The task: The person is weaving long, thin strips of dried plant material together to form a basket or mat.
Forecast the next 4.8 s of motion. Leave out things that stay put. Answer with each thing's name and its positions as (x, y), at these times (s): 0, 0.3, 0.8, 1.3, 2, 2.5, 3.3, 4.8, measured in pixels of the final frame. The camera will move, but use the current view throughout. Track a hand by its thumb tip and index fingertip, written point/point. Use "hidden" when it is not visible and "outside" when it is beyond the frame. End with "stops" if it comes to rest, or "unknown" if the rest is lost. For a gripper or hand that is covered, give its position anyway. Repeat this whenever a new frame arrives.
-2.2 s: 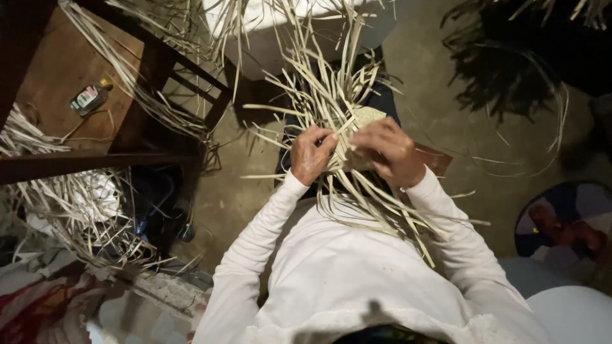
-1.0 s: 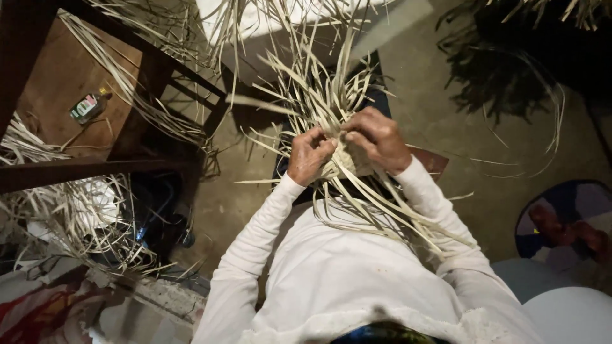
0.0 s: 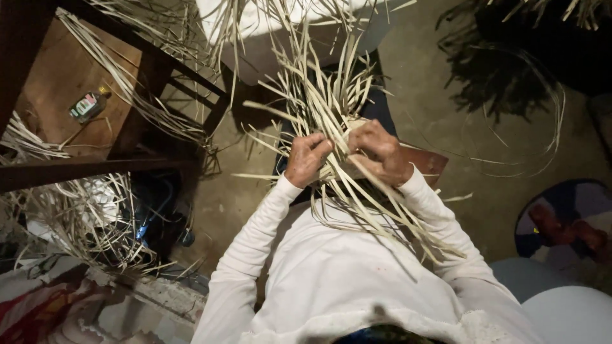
left hand: (334, 144)/(331, 149) (345, 138)/(337, 145) (340, 139)/(337, 149) (349, 145)/(333, 160) (341, 148)/(336, 140) (347, 139)/(340, 152) (343, 138)/(334, 157) (314, 142)/(313, 151)
right hand: (347, 158)/(349, 152) (404, 181)/(368, 169) (352, 151)/(347, 132) (336, 130)/(337, 128) (341, 144)/(343, 136) (350, 170)/(352, 167) (340, 136)/(338, 128) (337, 171)/(345, 145)

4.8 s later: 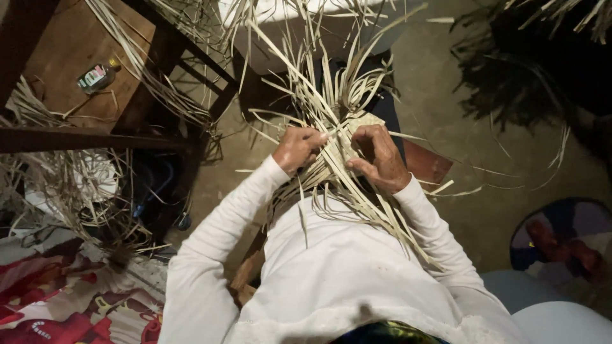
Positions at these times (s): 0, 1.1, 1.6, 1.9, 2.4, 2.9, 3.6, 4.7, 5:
left hand: (323, 130)/(321, 139) (332, 150)/(328, 153) (334, 153)/(330, 158) (334, 152)/(333, 153) (337, 148)/(336, 154) (330, 147)/(328, 140) (330, 147)/(333, 143) (340, 136)/(339, 138) (340, 138)/(339, 144)
right hand: (343, 162)/(354, 136) (337, 152)/(342, 157) (330, 140)/(338, 143) (337, 139)/(354, 142) (388, 110)/(404, 115) (348, 140)/(345, 136) (343, 156)/(350, 155) (345, 141)/(347, 134) (338, 120)/(344, 119)

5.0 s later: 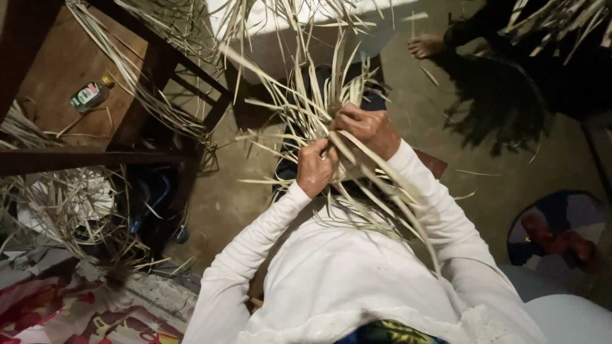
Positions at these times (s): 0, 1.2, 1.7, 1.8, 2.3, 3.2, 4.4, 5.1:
right hand: (332, 128)/(338, 126) (345, 124)/(349, 121) (331, 150)/(344, 139) (338, 154)/(342, 143) (346, 167)/(344, 163) (354, 133)/(353, 135) (352, 133)/(351, 133) (347, 150)/(353, 128)

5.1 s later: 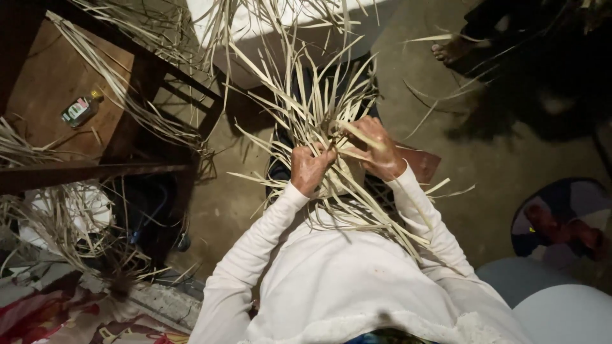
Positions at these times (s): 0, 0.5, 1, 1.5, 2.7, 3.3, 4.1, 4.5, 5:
partly woven straw basket with loose strips: (338, 161) (337, 161) (337, 160) (337, 161) (344, 148) (338, 152) (342, 148) (332, 150) (329, 152)
left hand: (337, 150)/(330, 161) (338, 152)/(330, 159) (332, 150)/(327, 158) (331, 146)/(326, 151) (343, 137)/(339, 138) (336, 138)/(330, 140) (326, 138)/(325, 154) (317, 151)/(310, 157) (314, 161)/(308, 162)
right hand: (339, 154)/(344, 131) (335, 154)/(340, 141) (345, 160)/(347, 155) (350, 147)/(354, 133) (346, 174)/(345, 168) (334, 136)/(330, 127) (341, 192)/(336, 180) (341, 161)/(340, 151) (340, 163)/(338, 154)

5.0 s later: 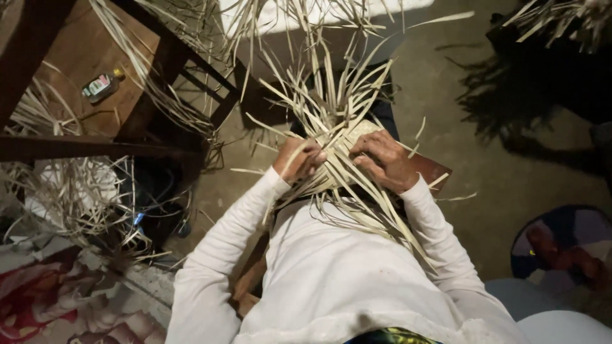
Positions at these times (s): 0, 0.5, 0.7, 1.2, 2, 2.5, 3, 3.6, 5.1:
left hand: (326, 157)/(320, 157) (328, 152)/(324, 153) (319, 148)/(325, 146) (329, 157)/(334, 155) (327, 161)/(333, 158) (339, 161)/(336, 160) (337, 155)/(334, 167) (333, 152)/(328, 149) (336, 145)/(334, 146)
right hand: (354, 160)/(352, 151) (340, 152)/(333, 145) (337, 158)/(328, 152) (332, 150)/(338, 150) (325, 144)/(333, 149) (347, 139)/(359, 143) (364, 129)/(383, 129) (334, 148)/(335, 141) (354, 151)/(349, 141)

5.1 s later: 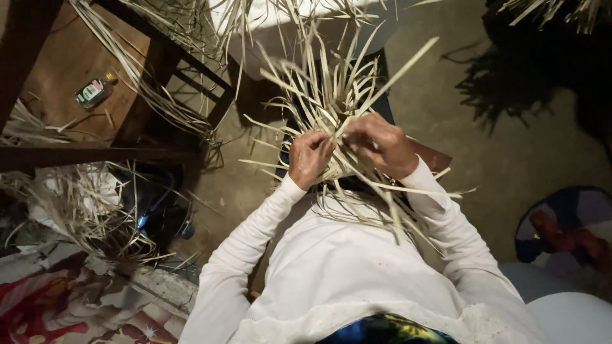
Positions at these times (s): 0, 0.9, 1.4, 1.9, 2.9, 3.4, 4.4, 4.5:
left hand: (334, 139)/(332, 140) (341, 140)/(336, 148) (337, 140)/(332, 139) (335, 136)/(332, 143) (342, 139)/(338, 149) (346, 144)/(345, 146) (348, 138)/(342, 149) (348, 138)/(345, 148)
right hand: (352, 145)/(347, 135) (327, 135)/(339, 132) (337, 136)/(341, 125) (346, 150)/(351, 144) (360, 158)/(347, 141) (347, 115)/(355, 118) (349, 123)/(351, 120) (342, 126)/(350, 124)

